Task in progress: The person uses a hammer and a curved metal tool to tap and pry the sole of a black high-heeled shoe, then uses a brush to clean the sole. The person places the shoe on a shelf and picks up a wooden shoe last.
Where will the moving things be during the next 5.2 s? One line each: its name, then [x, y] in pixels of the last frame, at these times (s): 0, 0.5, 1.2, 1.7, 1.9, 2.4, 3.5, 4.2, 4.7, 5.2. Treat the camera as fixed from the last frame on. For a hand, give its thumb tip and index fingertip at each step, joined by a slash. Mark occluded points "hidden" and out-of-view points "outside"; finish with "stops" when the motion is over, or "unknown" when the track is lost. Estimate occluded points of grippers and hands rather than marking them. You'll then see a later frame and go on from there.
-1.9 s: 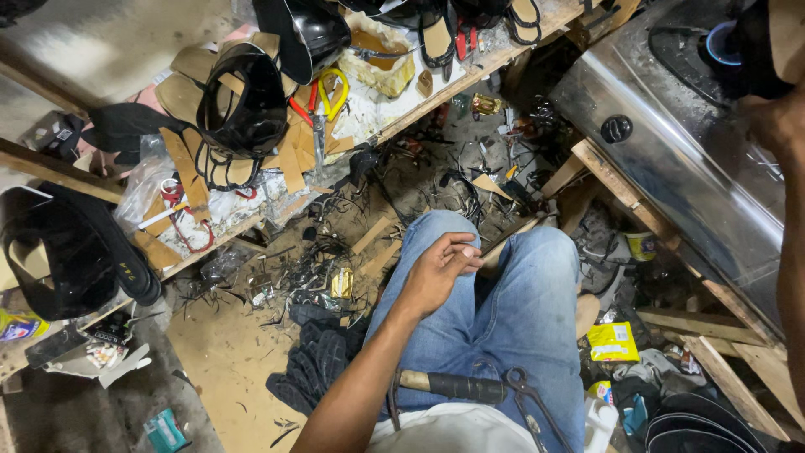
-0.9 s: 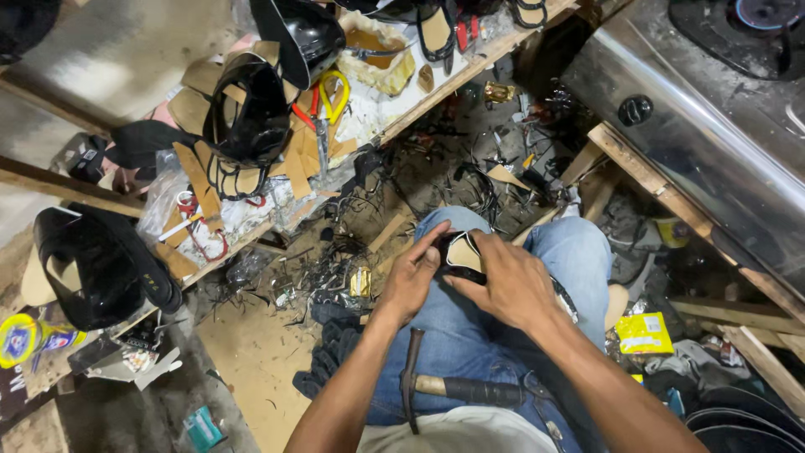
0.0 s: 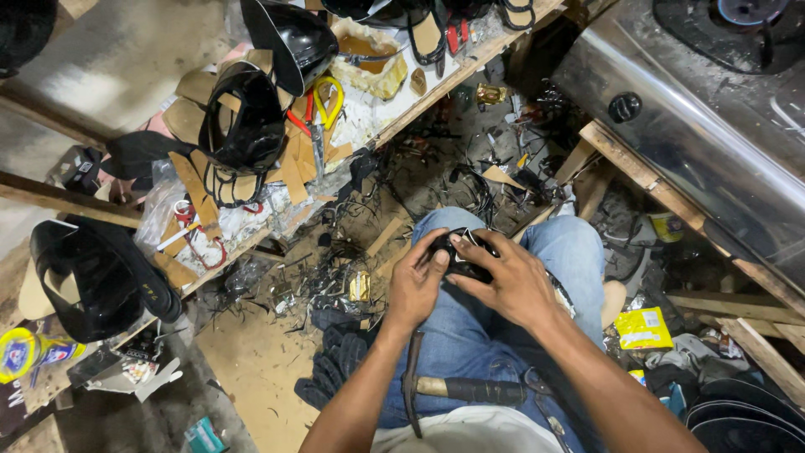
black shoe on a wooden last: [501, 272] [501, 272] [501, 273] [500, 277] [503, 276] [501, 275] [448, 363] stops
left hand: [448, 252]/[447, 231] [447, 247]/[446, 229] [451, 253]/[448, 230] [455, 259]/[451, 232] [459, 266]/[451, 233] [469, 266]/[452, 230] [441, 240]/[463, 257] [453, 236]/[478, 251] [450, 240]/[468, 252] [443, 238]/[460, 252]
right hand: [455, 283]/[459, 241] [454, 284]/[466, 237] [456, 284]/[474, 231] [457, 287]/[479, 223] [459, 285]/[482, 220] [463, 287]/[480, 220] [475, 280]/[473, 270] [475, 278]/[477, 271] [481, 287]/[480, 273] [480, 289]/[476, 273]

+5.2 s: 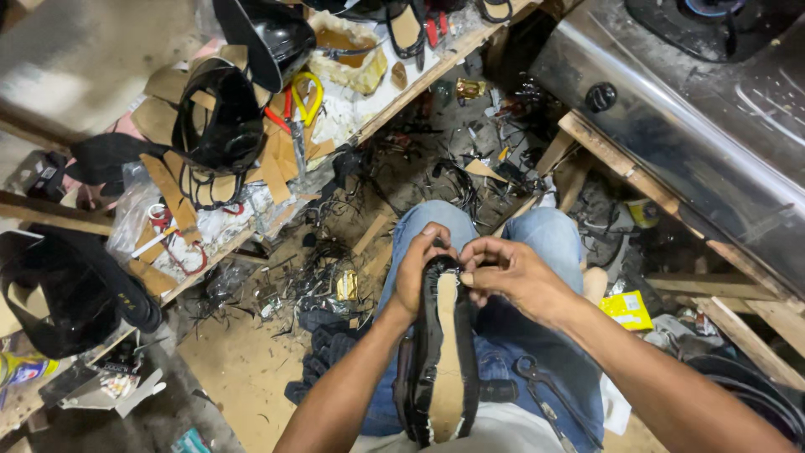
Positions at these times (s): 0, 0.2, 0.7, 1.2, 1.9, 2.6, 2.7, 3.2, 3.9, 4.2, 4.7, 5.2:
black shoe on a wooden last: [441, 352] [445, 354] [447, 352] [447, 355] [450, 357] [454, 357] [455, 355] [490, 261] [516, 264] [512, 262] [510, 257] [504, 256]
cobbler's hammer: [487, 390] [487, 390] [487, 390] [487, 390] [487, 390] [487, 390] [487, 390] [487, 390] [445, 442] [595, 320] [536, 307] [556, 308]
left hand: [430, 232]/[448, 245] [434, 232]/[452, 246] [431, 231]/[449, 246] [438, 232]/[456, 246] [441, 235]/[459, 247] [444, 237]/[470, 250] [457, 256]/[477, 258] [465, 246]/[441, 208] [481, 285]/[467, 230] [482, 285]/[463, 231] [478, 284]/[457, 232] [472, 280]/[451, 229]
right hand: [470, 281]/[465, 266] [477, 287]/[471, 266] [468, 289]/[469, 271] [475, 271]/[475, 266] [467, 274]/[474, 269] [471, 299]/[471, 270] [475, 304]/[475, 281] [510, 339]/[502, 338] [453, 396]/[451, 380] [576, 301]/[561, 301] [519, 274]/[516, 237] [561, 270]/[545, 240]

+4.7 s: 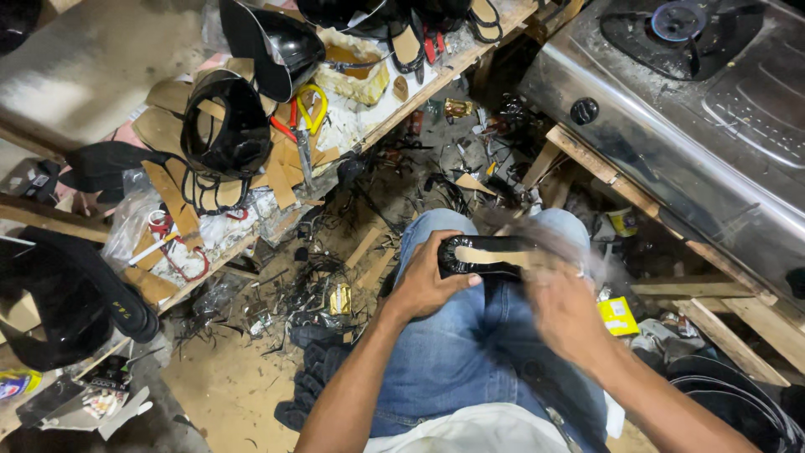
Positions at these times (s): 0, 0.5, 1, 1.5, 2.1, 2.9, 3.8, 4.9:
cobbler's hammer: [566, 264] [586, 271] [529, 254] [539, 236] [495, 282] [506, 292] [625, 301] [627, 301]
left hand: [480, 283]/[458, 235] [474, 280]/[452, 233] [474, 279]/[452, 232] [472, 277]/[449, 230] [467, 276]/[444, 233] [467, 277]/[442, 233] [524, 291]/[506, 223] [522, 293]/[505, 233]
right hand: [527, 262]/[522, 230] [568, 254]/[549, 230] [532, 253]/[528, 283] [543, 251]/[529, 257] [499, 289]/[485, 261] [511, 296]/[504, 296] [635, 300]/[587, 306] [640, 308]/[605, 327]

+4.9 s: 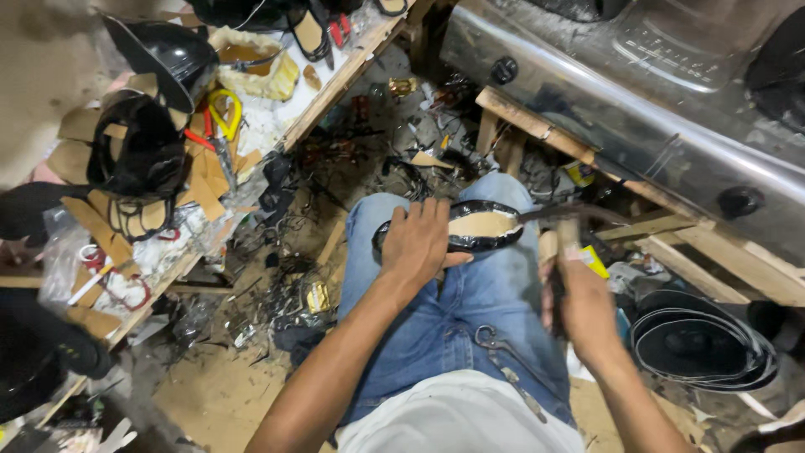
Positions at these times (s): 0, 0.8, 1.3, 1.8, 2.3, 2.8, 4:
black shoe on a wooden last: [453, 232] [457, 230] [454, 236] [451, 233] [353, 199] [433, 240] [405, 239]
cobbler's hammer: [566, 252] [551, 245] [503, 258] [473, 310] [445, 362] stops
metal pincers: [507, 365] [507, 365] [507, 365] [502, 355] [499, 346] [509, 277] [508, 251]
left hand: [468, 262]/[441, 206] [463, 264]/[442, 209] [466, 263]/[441, 211] [462, 258]/[442, 197] [317, 192]/[398, 181] [426, 277]/[418, 219] [391, 261]/[385, 230]
right hand: [575, 257]/[549, 281] [550, 248]/[529, 275] [534, 254]/[519, 260] [469, 315]/[479, 314] [497, 351]/[512, 333] [499, 290]/[503, 286] [516, 262]/[517, 258]

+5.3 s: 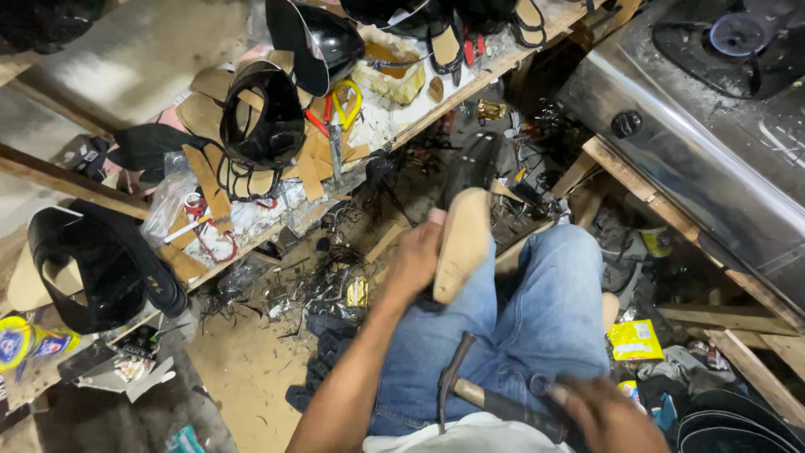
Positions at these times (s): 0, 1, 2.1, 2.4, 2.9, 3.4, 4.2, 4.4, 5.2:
black shoe on a wooden last: [465, 216] [509, 324] [491, 322] [491, 322] [491, 322] [539, 298] [530, 274] [533, 273] [529, 249]
metal pincers: [553, 396] hidden hidden hidden hidden [570, 411] [570, 411] [570, 411] hidden
tan cardboard strip: [208, 182] [175, 179] [263, 246] [248, 261] [410, 219] [564, 246] [521, 272] [522, 273] [518, 234]
left hand: [449, 226]/[467, 227] [172, 188]/[154, 173] [269, 258]/[259, 241] [185, 250]/[216, 232] [242, 233]/[266, 223] [503, 314]/[504, 258] [494, 262]/[483, 240] [488, 255]/[484, 240] [453, 229]/[455, 220]
right hand: [561, 391]/[563, 361] [534, 285]/[536, 280] [333, 284]/[328, 239] [285, 281]/[285, 273] [460, 262]/[454, 246] [607, 289]/[594, 282] [569, 287]/[562, 279] [561, 284]/[590, 269] [577, 282]/[585, 264]

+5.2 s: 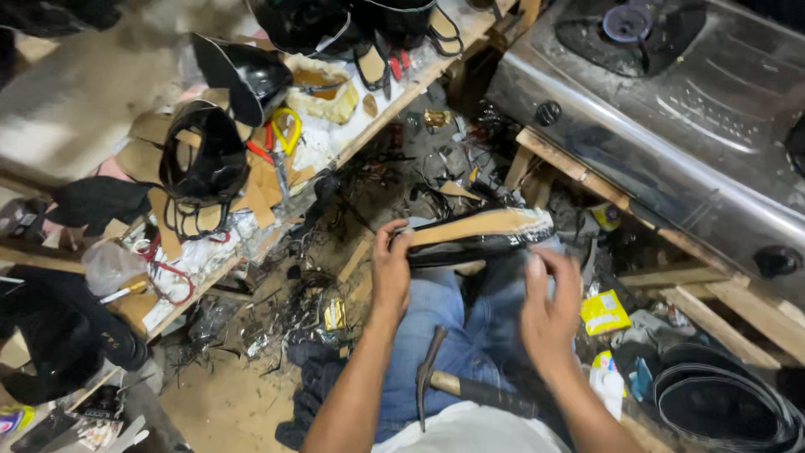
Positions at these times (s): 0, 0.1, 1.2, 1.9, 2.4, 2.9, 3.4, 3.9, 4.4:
black shoe on a wooden last: [478, 239] [442, 215] [468, 219] outside outside outside hidden hidden hidden
glossy black shoe upper: [203, 154] [203, 154] [203, 154] [203, 154] [203, 154] [203, 154] [203, 154] [203, 154] [170, 156]
left hand: [408, 234]/[409, 225] [399, 239]/[419, 234] [398, 261]/[394, 230] [433, 272]/[445, 250] [420, 266]/[431, 236] [413, 269]/[425, 255] [279, 225]/[284, 213] [214, 226]/[173, 215] [174, 167]/[127, 169]
right hand: [525, 262]/[528, 245] [497, 284]/[515, 252] [465, 262]/[471, 228] outside outside [425, 146]/[426, 133] [509, 245]/[508, 232] [491, 240]/[489, 235] [495, 276]/[495, 261]

